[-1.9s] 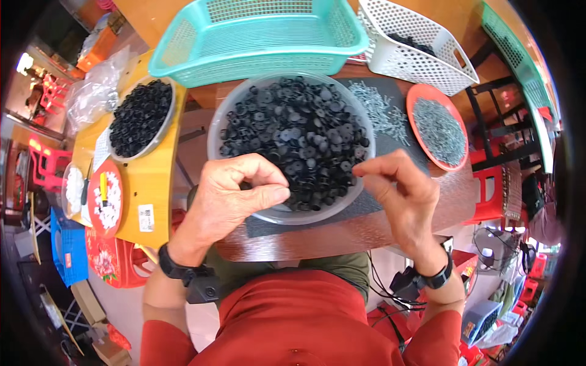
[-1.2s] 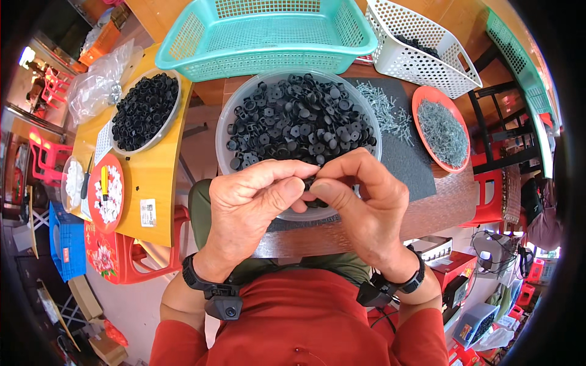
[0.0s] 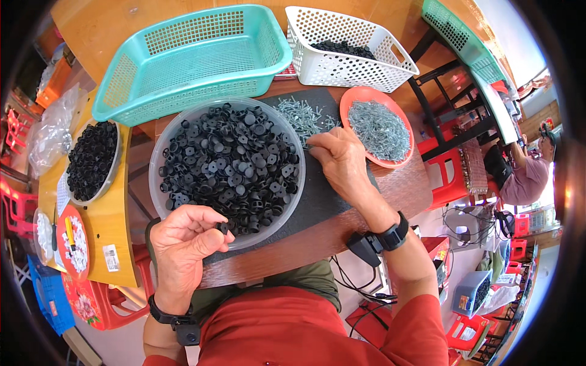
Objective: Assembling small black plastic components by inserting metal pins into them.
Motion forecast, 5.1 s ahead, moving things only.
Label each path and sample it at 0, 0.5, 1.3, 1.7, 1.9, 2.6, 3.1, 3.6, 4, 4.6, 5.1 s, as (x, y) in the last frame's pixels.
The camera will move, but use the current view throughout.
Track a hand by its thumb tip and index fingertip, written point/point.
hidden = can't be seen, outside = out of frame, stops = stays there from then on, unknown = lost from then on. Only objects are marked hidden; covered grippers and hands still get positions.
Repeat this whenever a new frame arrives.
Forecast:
small black plastic plunger: (223, 228) (223, 229) (219, 228) (219, 228) (219, 229) (219, 229) (219, 229) (219, 228) (272, 224) (270, 205) (251, 200)
small metal spring: hidden hidden hidden hidden hidden (319, 188) (320, 198) (314, 197) (303, 207) hidden hidden
loose pile of metal springs: (302, 117) (297, 120) (321, 133) (325, 144) stops
right hand: (318, 150)/(315, 144) (323, 137)/(309, 120) (343, 187)/(320, 171) (343, 201)/(327, 186) (353, 191)/(346, 180) (329, 192)/(334, 189) (330, 200)/(331, 193) (329, 198)/(328, 195) (323, 211)/(324, 207) (295, 225)/(293, 221) (321, 202)/(319, 199)

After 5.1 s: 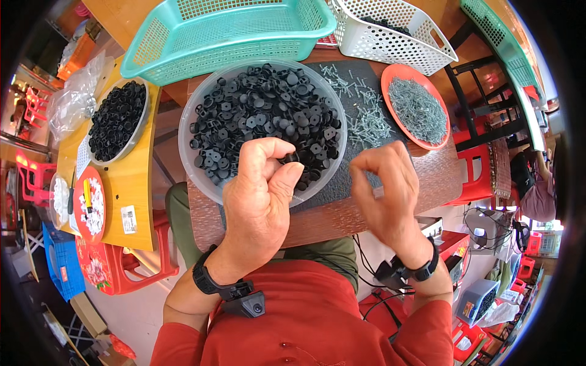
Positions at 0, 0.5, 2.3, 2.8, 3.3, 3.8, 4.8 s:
small black plastic plunger: (292, 159) (283, 152) (196, 161) (179, 171) (214, 176) (236, 180) (252, 182)
small metal spring: hidden (291, 192) (206, 158) (187, 166) (222, 175) (245, 178) (262, 179)
round black plastic housing: hidden hidden hidden hidden (241, 171) (256, 177) (272, 177)
left hand: (294, 168)/(285, 152) (289, 154)/(281, 143) (198, 168)/(194, 150) (173, 174)/(176, 161) (211, 181)/(211, 164) (233, 187)/(234, 169) (256, 193)/(247, 174)
right hand: (361, 172)/(362, 167) (304, 201)/(305, 188) (219, 169)/(222, 154) (232, 185)/(231, 180) (252, 183)/(243, 162) (265, 190)/(257, 167) (278, 184)/(269, 159)

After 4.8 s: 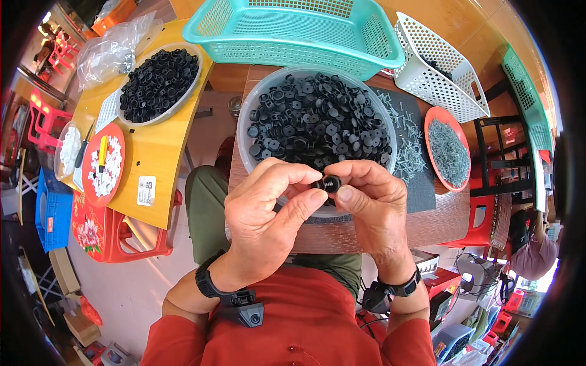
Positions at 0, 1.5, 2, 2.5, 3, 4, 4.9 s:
small black plastic plunger: (319, 185) (318, 190) (323, 195) (324, 196) (322, 197) (319, 192) (327, 195)
round black plastic housing: (332, 184) (329, 186) (330, 191) (328, 193) (325, 195) (322, 192) (337, 200)
left hand: (319, 195)/(317, 176) (324, 200)/(317, 179) (329, 208)/(327, 179) (332, 213)/(323, 184) (329, 214)/(320, 187) (325, 205)/(316, 188) (329, 204)/(325, 189)
right hand: (336, 191)/(333, 167) (335, 191)/(337, 172) (339, 195)/(340, 183) (337, 193)/(338, 184) (332, 198)/(334, 192) (329, 194)/(330, 187) (330, 219)/(340, 187)

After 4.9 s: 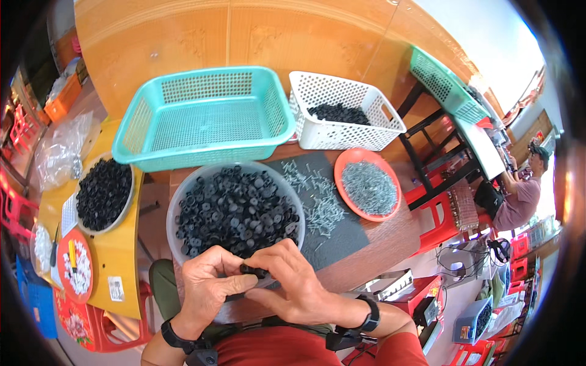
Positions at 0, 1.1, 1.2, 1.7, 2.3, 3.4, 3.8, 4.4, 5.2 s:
small black plastic plunger: hidden hidden hidden (220, 259) (235, 267) (243, 272) (240, 272) (242, 274) (203, 267)
small metal spring: hidden hidden hidden (319, 243) hidden (248, 273) (244, 274) hidden hidden
left hand: (252, 275)/(245, 265) (224, 270)/(222, 263) (229, 272)/(226, 266) (217, 267)/(216, 262) (237, 279)/(233, 261) (243, 281)/(241, 267) (238, 277)/(236, 262) (243, 280)/(240, 266) (205, 275)/(200, 258)
right hand: (257, 287)/(253, 262) (364, 112)/(364, 96) (364, 119)/(364, 103) (336, 243)/(327, 240) (313, 250)/(312, 246) (265, 272)/(259, 268) (262, 276)/(256, 271) (258, 272)/(253, 265) (248, 268)/(243, 261)

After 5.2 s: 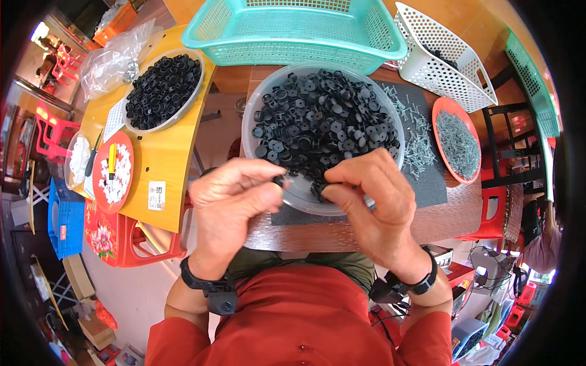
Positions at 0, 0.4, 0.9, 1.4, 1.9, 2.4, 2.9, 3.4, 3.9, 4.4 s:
small black plastic plunger: (279, 181) (256, 168) (255, 170) (285, 170) (306, 179) (315, 183) (327, 187) (327, 187) (328, 189) (331, 190)
small metal spring: hidden (267, 165) (265, 169) (295, 169) (316, 178) (325, 183) (337, 185) (336, 185) hidden hidden
round black plastic housing: hidden hidden hidden (307, 169) (319, 173) (335, 180) (340, 183) stops
left hand: (280, 191)/(277, 169) (252, 173)/(252, 158) (253, 175)/(251, 161) (283, 175)/(279, 160) (303, 187)/(301, 167) (317, 193)/(309, 170) (329, 197)/(323, 178) (329, 197)/(325, 180) (329, 196)/(325, 184) (336, 201)/(328, 183)
right hand: (336, 192)/(337, 181) (302, 177)/(289, 172) (299, 185)/(299, 177) (311, 183)/(313, 164) (321, 185)/(321, 160) (339, 193)/(337, 165) (345, 194)/(342, 166) (342, 193)/(341, 166) (343, 191)/(343, 169) (345, 189)/(346, 169)

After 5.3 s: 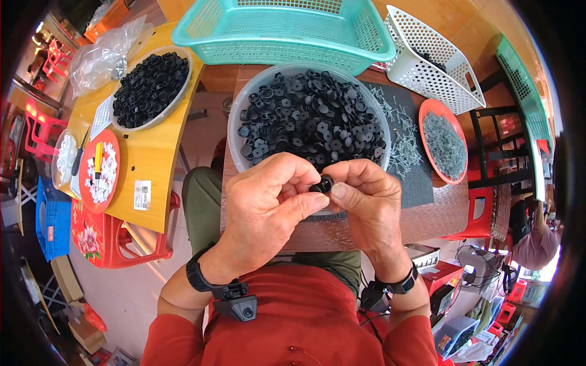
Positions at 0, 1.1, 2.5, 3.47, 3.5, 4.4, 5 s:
small black plastic plunger: (317, 188) (314, 187) (322, 189) (337, 191) (339, 190) hidden hidden
round black plastic housing: (325, 184) (322, 185) (327, 189) (342, 191) (343, 189) hidden hidden
left hand: (324, 199)/(315, 184) (317, 201)/(313, 171) (331, 206)/(329, 174) (344, 204)/(330, 185) (345, 205)/(333, 186) (268, 182)/(267, 166) (295, 189)/(294, 174)
right hand: (333, 187)/(331, 168) (329, 189)/(330, 172) (333, 191)/(330, 179) (347, 195)/(345, 182) (348, 195)/(345, 183) (426, 110)/(427, 98) (392, 183)/(393, 171)

